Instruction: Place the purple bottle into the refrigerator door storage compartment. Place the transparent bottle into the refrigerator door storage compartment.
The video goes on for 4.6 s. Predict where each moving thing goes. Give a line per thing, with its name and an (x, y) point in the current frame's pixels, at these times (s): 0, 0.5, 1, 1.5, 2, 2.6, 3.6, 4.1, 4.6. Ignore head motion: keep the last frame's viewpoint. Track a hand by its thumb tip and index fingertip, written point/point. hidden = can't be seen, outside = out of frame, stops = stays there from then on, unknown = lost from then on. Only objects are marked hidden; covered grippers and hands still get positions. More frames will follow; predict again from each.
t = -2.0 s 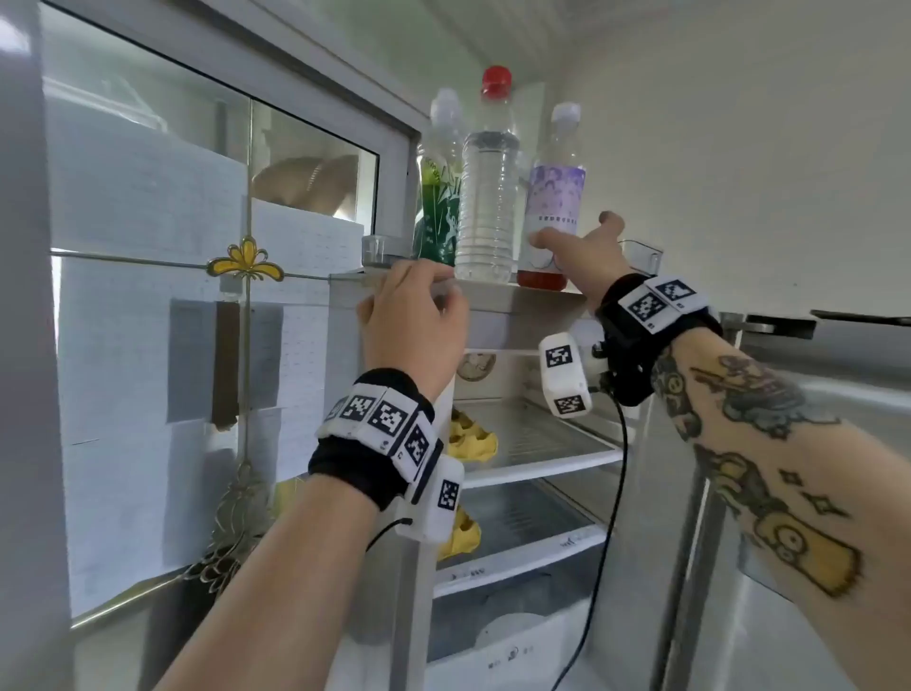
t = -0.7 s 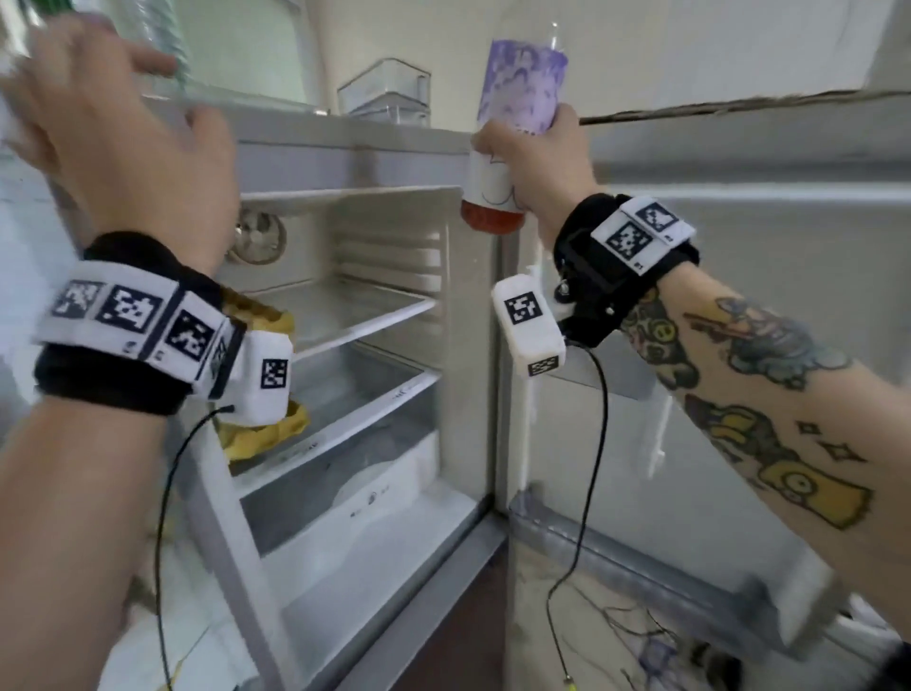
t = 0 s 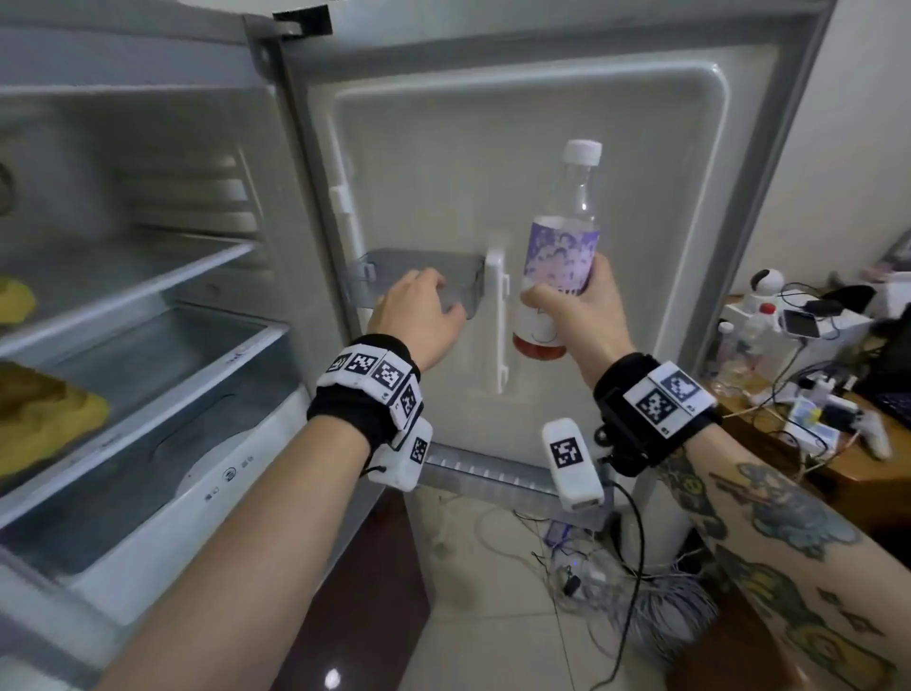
purple-label bottle with white cap: (558, 259) (580, 370) (578, 433) (581, 456) (587, 459) (589, 473) stops
left hand: (456, 299)/(442, 281) (480, 311)/(461, 275) (473, 327)/(462, 283) (471, 328)/(461, 285) (469, 332)/(460, 284) (389, 248)/(363, 197) outside outside outside
right hand: (525, 294)/(555, 259) (552, 391)/(586, 361) (549, 444)/(584, 430) (562, 468)/(595, 446) (560, 448)/(604, 427) (497, 283)/(531, 254) outside outside outside

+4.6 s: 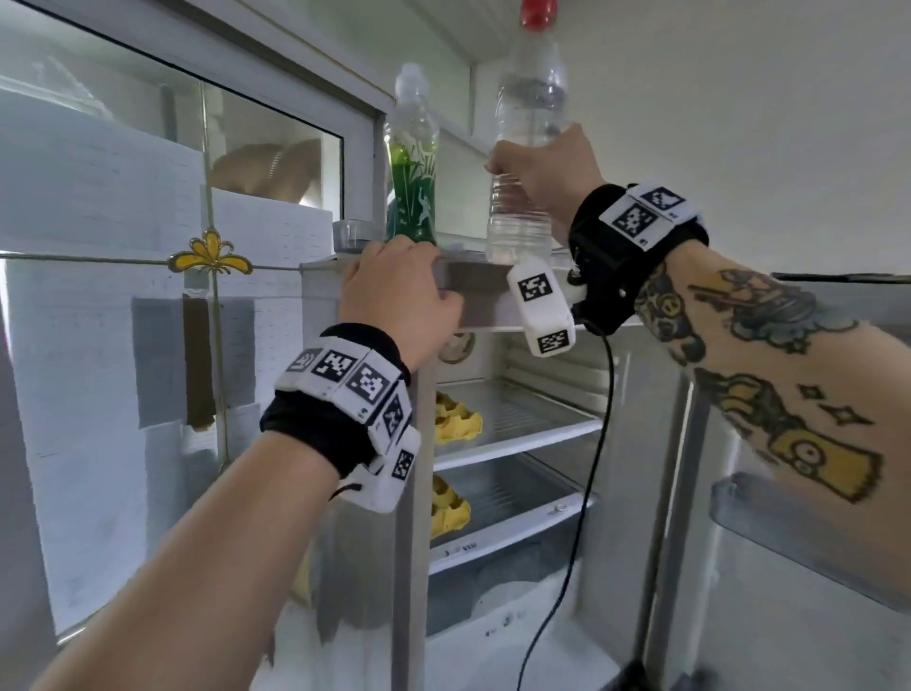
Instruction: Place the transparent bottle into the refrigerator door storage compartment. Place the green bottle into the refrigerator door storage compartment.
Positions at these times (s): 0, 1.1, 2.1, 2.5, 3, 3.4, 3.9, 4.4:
transparent bottle with red cap: (525, 142) outside outside outside outside stops
left hand: (449, 285)/(440, 248) outside/(884, 567) outside/(884, 571) outside/(884, 569) (896, 593)/(866, 541) (758, 434)/(730, 400) (565, 271)/(540, 235) (423, 238)/(415, 233)
right hand: (487, 168)/(523, 153) outside outside outside outside (845, 530)/(870, 498) (630, 285)/(649, 261) (431, 178)/(442, 186)

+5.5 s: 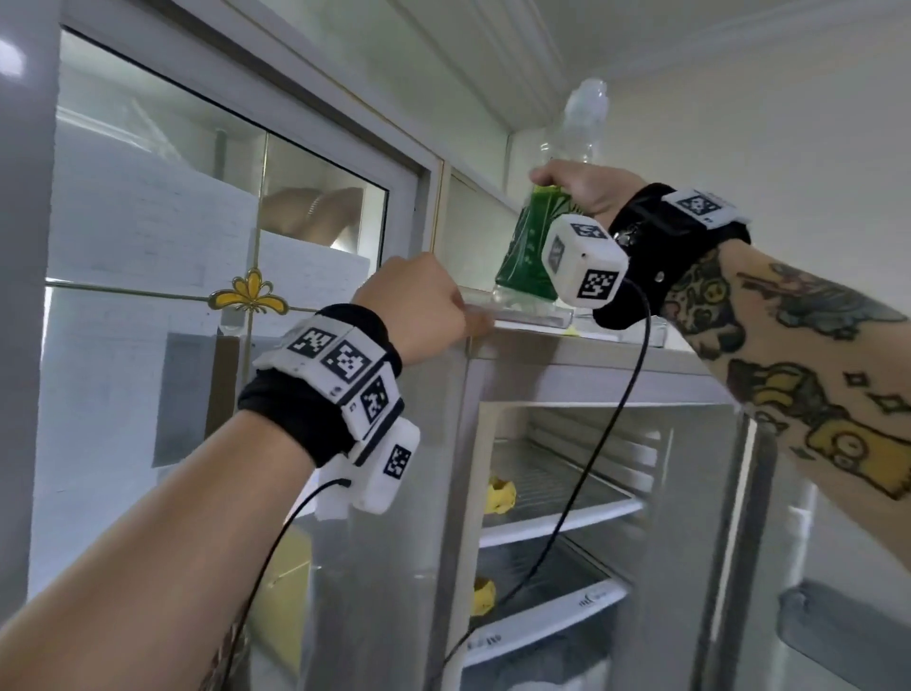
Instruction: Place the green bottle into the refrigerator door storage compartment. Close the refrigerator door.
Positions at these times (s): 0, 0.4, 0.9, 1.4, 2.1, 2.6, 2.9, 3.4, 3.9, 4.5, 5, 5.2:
green-label bottle: (552, 207) (809, 321) outside outside outside outside outside outside stops
refrigerator door: (833, 613) (833, 613) (833, 613) (833, 613) (833, 613) (833, 613) (833, 613) (833, 613) (833, 613) outside outside outside
left hand: (500, 312)/(457, 337) (697, 371)/(679, 383) outside/(909, 662) outside outside outside outside outside outside outside outside outside
right hand: (522, 184)/(531, 203) (768, 296)/(768, 312) outside outside outside outside outside outside outside outside outside outside

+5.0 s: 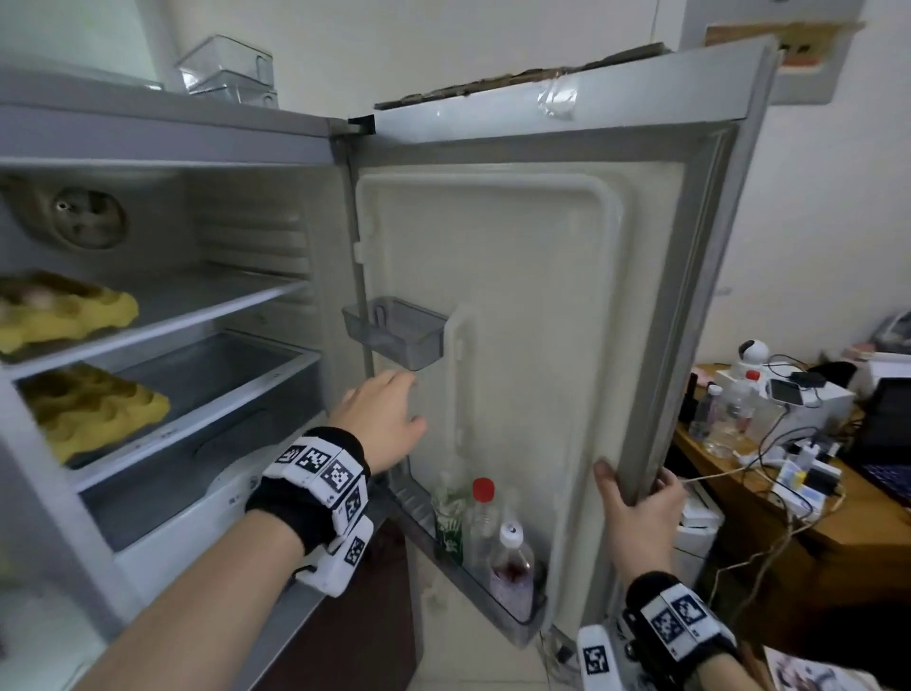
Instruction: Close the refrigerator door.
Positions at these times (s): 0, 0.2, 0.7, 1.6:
refrigerator door: (520, 356) (477, 367) (294, 397) (205, 351)
left hand: (424, 411)/(416, 372) (402, 472)/(401, 423) (250, 649)/(226, 482) (41, 572)/(4, 456)
right hand: (599, 461)/(654, 462) (547, 502)/(628, 505) (293, 645)/(382, 604) outside/(94, 561)

